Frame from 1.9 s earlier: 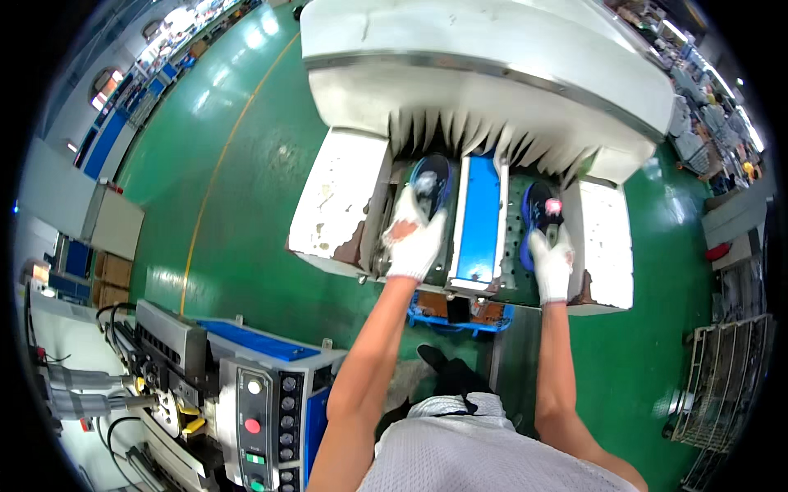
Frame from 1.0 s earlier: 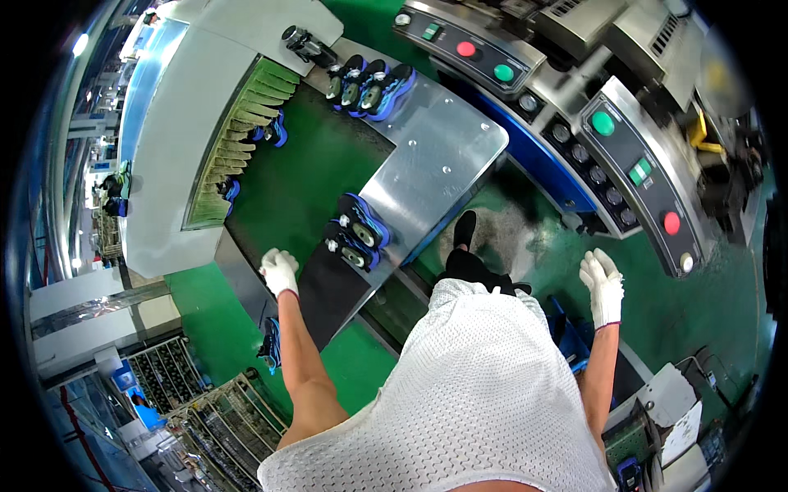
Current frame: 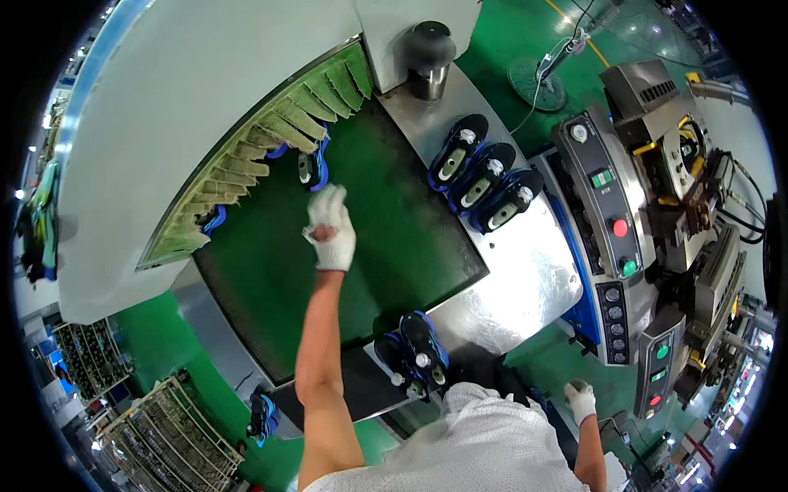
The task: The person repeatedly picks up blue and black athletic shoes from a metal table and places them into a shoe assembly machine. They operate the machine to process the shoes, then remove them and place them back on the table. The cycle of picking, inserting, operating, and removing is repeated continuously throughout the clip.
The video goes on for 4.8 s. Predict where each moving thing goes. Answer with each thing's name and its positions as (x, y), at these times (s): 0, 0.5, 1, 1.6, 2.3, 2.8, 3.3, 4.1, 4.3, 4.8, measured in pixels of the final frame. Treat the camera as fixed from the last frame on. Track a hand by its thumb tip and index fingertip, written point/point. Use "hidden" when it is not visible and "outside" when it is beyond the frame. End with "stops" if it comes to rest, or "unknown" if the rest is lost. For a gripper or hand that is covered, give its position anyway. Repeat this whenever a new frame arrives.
black and blue athletic shoe: (313, 162) (342, 182) (537, 346) (726, 336) (716, 299) (662, 150) (675, 133) (695, 144) (695, 144) hidden
black and blue athletic shoe: hidden hidden (689, 150) (689, 150) (706, 150) (532, 277) (487, 309) (450, 343) stops
left hand: (342, 207)/(339, 191) (347, 194)/(328, 182) (509, 310)/(516, 274) (698, 171)/(699, 146) (704, 158)/(705, 123) (542, 289)/(524, 271) (504, 321)/(485, 316) (451, 338)/(433, 327) (334, 284)/(324, 274) (197, 236)/(194, 238)
right hand: (568, 388)/(574, 381) (551, 374)/(558, 364) (547, 332)/(513, 327) (710, 357)/(704, 319) (702, 320)/(696, 307) (673, 144)/(672, 145) (663, 118)/(660, 121) (611, 280)/(628, 245) (603, 304)/(625, 270) (594, 378)/(613, 363)

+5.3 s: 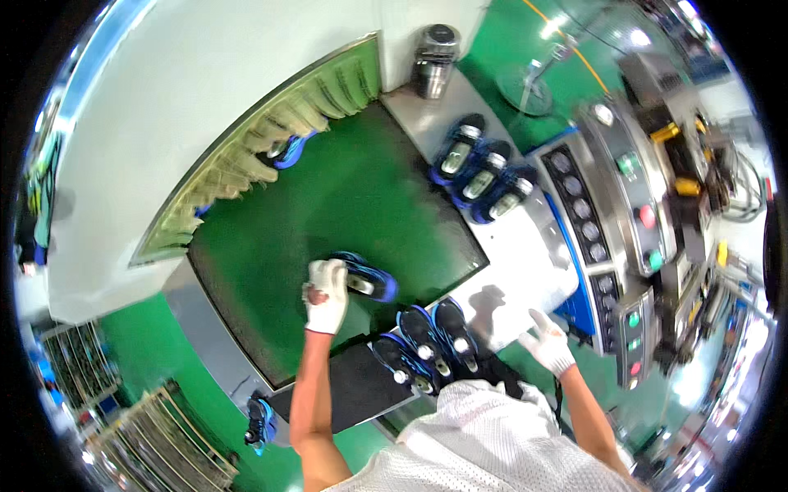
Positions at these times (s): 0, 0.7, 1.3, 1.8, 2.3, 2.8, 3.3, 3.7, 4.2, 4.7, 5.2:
black and blue athletic shoe: (361, 279) (639, 345) (647, 393) (659, 380) (667, 263) (684, 281) stops
black and blue athletic shoe: (709, 299) (709, 299) (695, 300) (704, 307) (578, 311) (530, 259) (538, 270) (533, 263) (589, 393) outside outside
black and blue athletic shoe: (506, 194) (506, 194) (506, 194) (506, 194) (506, 194) (506, 194) (520, 184) (501, 201) (578, 365) (596, 485) outside
left hand: (341, 272)/(340, 267) (662, 336)/(661, 333) (695, 292)/(696, 271) (700, 300)/(701, 284) (559, 327)/(549, 289) (527, 280)/(512, 255) (524, 212)/(513, 173) (510, 229)/(494, 200) (574, 380)/(579, 347) (591, 488)/(605, 478) (582, 491)/(587, 486)
right hand: (518, 340)/(532, 315) (632, 377)/(638, 337) (647, 410)/(648, 394) (669, 393)/(668, 384) (680, 268)/(678, 275) (669, 295)/(684, 288) (543, 291)/(561, 275) (537, 273)/(542, 275) (583, 402)/(578, 402) outside outside

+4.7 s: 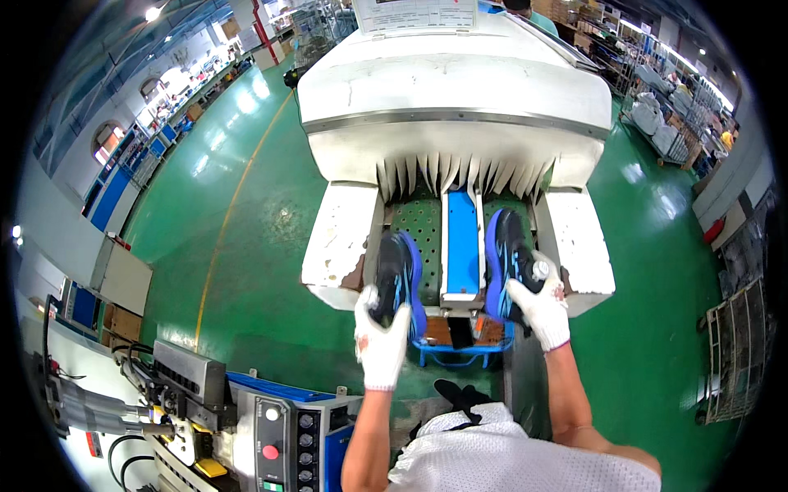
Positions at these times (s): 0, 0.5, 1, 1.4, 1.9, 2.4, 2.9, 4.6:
black and blue athletic shoe: (508, 264) (493, 199) hidden hidden hidden hidden hidden hidden
black and blue athletic shoe: (398, 283) (418, 209) hidden hidden hidden hidden hidden hidden
left hand: (410, 310)/(377, 291) (424, 256)/(411, 246) outside outside outside outside outside outside
right hand: (510, 289)/(533, 263) (487, 198)/(502, 178) (363, 421)/(357, 407) (362, 444)/(351, 433) (367, 481)/(356, 469) outside outside outside

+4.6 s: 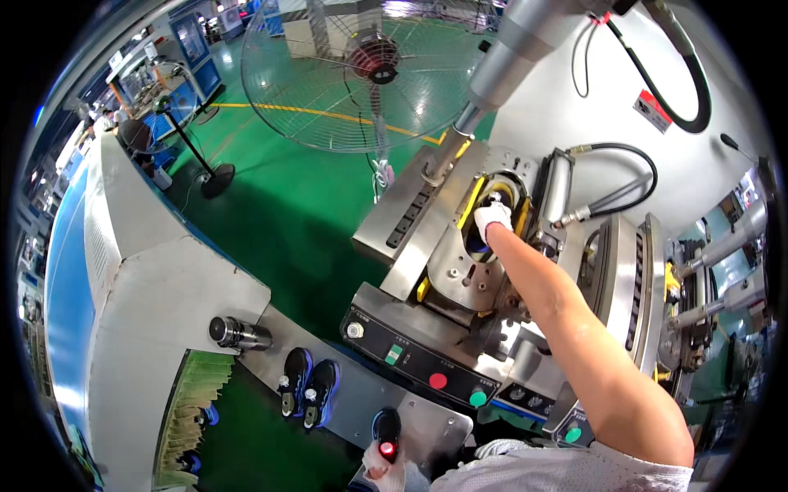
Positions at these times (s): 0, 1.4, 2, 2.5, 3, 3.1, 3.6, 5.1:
black and blue athletic shoe: (387, 437) (492, 472) (444, 468) (378, 482) stops
black and blue athletic shoe: (680, 317) (680, 317) hidden hidden hidden hidden hidden (625, 311)
black and blue athletic shoe: (188, 462) (188, 462) (188, 462) (188, 462) (188, 462) (188, 446) (256, 465) (692, 474)
left hand: (401, 450)/(382, 442) (481, 439)/(481, 442) (438, 461)/(430, 456) (381, 480)/(370, 465) (191, 440)/(184, 439) (187, 448)/(186, 450) (267, 460)/(267, 457) (639, 317)/(641, 290)
right hand: (486, 213)/(488, 211) (508, 462)/(486, 472) (455, 467)/(446, 468) (506, 459)/(513, 449) (554, 475)/(556, 475) (556, 470)/(557, 468) (467, 465)/(474, 450) outside/(635, 476)

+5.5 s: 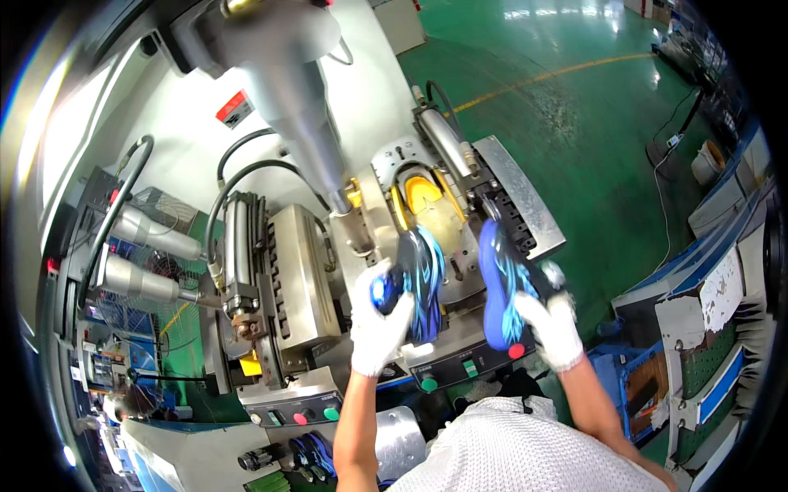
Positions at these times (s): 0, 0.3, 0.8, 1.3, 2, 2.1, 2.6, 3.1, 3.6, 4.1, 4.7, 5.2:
black and blue athletic shoe: outside outside outside outside (387, 469) (400, 459) (642, 425) (732, 340) (726, 356) hidden hidden hidden
black and blue athletic shoe: (419, 283) (397, 433) (399, 480) (401, 474) (396, 455) (419, 446) (655, 437) (728, 397) hidden hidden hidden hidden
black and blue athletic shoe: (507, 285) (438, 206) (424, 198) hidden hidden hidden hidden hidden hidden hidden hidden hidden
left hand: (408, 301)/(385, 270) (394, 440)/(372, 423) (410, 477)/(391, 486) outside (405, 474)/(386, 472) (418, 467)/(396, 459) (617, 434)/(629, 398) (720, 349)/(724, 319) (412, 445)/(407, 444) outside outside outside/(343, 490)
right hand: (514, 300)/(516, 279) (426, 209)/(439, 202) (405, 233)/(423, 222) (435, 410)/(408, 388) (412, 459)/(425, 433) (435, 454)/(447, 430) (641, 452)/(650, 438) (726, 390)/(732, 400) (567, 391)/(567, 374) (509, 402)/(512, 386) (469, 418)/(473, 403) (367, 484)/outside

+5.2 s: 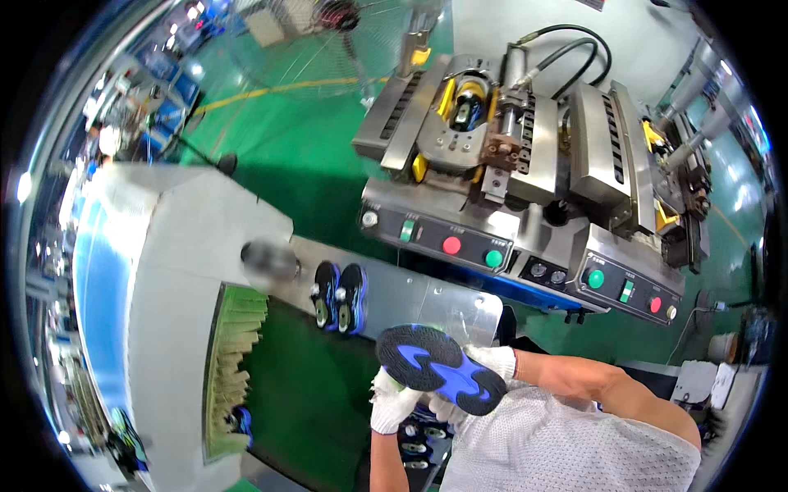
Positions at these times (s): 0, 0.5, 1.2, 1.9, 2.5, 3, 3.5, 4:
black and blue athletic shoe: (467, 108) (467, 108) (458, 109) (444, 293) (426, 402) (427, 397) (432, 394) (433, 394)
black and blue athletic shoe: (440, 369) (587, 207) (582, 185) (461, 118) (445, 117) (435, 125) hidden hidden
left hand: (419, 376)/(407, 352) (465, 138)/(451, 114) (455, 117)/(430, 100) (439, 397)/(421, 410) (440, 392)/(417, 405) (363, 409)/(354, 407) (397, 414)/(390, 410) (238, 433)/(238, 436)
right hand: (461, 355)/(440, 375) (605, 244)/(561, 216) (587, 216)/(575, 202) (457, 116)/(461, 114) (440, 112)/(442, 103) (472, 324)/(469, 281) (457, 409)/(451, 372) (460, 414)/(455, 375)

